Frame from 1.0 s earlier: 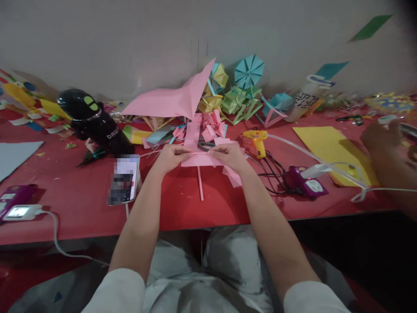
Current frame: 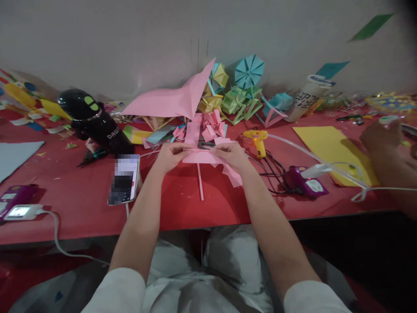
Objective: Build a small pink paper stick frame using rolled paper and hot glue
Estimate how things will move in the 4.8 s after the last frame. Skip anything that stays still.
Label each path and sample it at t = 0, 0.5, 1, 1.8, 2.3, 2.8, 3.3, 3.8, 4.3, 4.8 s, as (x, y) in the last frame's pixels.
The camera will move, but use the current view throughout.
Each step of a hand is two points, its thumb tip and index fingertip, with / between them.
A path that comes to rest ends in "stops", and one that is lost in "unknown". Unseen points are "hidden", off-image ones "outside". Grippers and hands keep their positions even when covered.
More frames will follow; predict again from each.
pink paper strip for rolling: (201, 156) (201, 155) (200, 154) (200, 157) (200, 177) (196, 186) (197, 185) (196, 184) (201, 185) (201, 182)
left hand: (192, 152)/(193, 149) (190, 150)/(193, 146) (191, 148)/(192, 146) (194, 154)/(191, 150) (192, 171)/(193, 172) (192, 182)/(194, 178) (193, 181)/(193, 178) (191, 178)/(191, 174) (191, 181)/(193, 177) (194, 179)/(195, 178)
right hand: (210, 151)/(209, 151) (209, 150)/(209, 150) (209, 150)/(209, 150) (209, 152)/(208, 152) (207, 171)/(206, 171) (199, 180)/(194, 180) (199, 178)/(194, 178) (198, 179)/(189, 180) (206, 180)/(204, 179) (206, 178)/(206, 176)

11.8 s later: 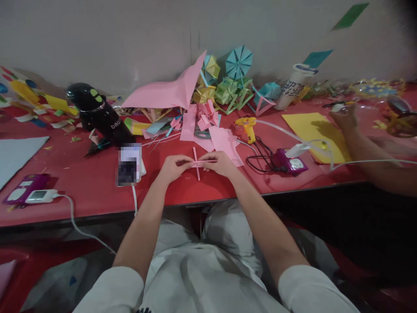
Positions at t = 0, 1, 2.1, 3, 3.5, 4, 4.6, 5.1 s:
yellow hot glue gun: (248, 125) (248, 125) (248, 125) (248, 125) (248, 125) (247, 123) (224, 136) (217, 141)
left hand: (195, 164)/(195, 163) (193, 164)/(194, 161) (199, 165)/(197, 166) (203, 171)/(201, 158) stops
right hand: (198, 165)/(198, 163) (201, 159)/(202, 156) (196, 155)/(206, 158) (193, 156)/(198, 154) (211, 142)/(213, 143) (242, 131)/(249, 130) (223, 145)/(226, 145) (217, 150)/(221, 150)

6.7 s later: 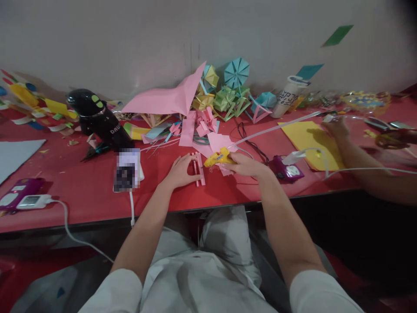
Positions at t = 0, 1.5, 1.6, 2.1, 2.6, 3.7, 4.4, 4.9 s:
yellow hot glue gun: (220, 157) (222, 170) (222, 170) (255, 131) (247, 129) stops
right hand: (220, 165)/(221, 165) (224, 179)/(225, 178) (224, 179)/(225, 178) (251, 139)/(252, 139) (242, 135)/(243, 133) (242, 137)/(248, 135) (202, 173)/(196, 168) (209, 161)/(202, 157)

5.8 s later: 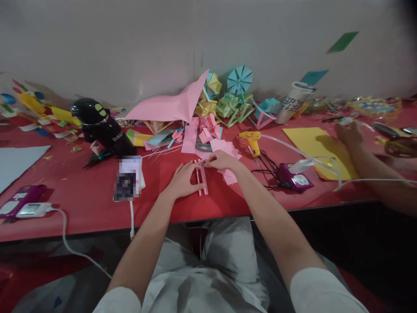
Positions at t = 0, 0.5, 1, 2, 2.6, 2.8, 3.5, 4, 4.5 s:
left hand: (204, 186)/(202, 170) (205, 186)/(202, 171) (204, 186)/(202, 171) (204, 186)/(204, 170) (205, 185)/(205, 163) stops

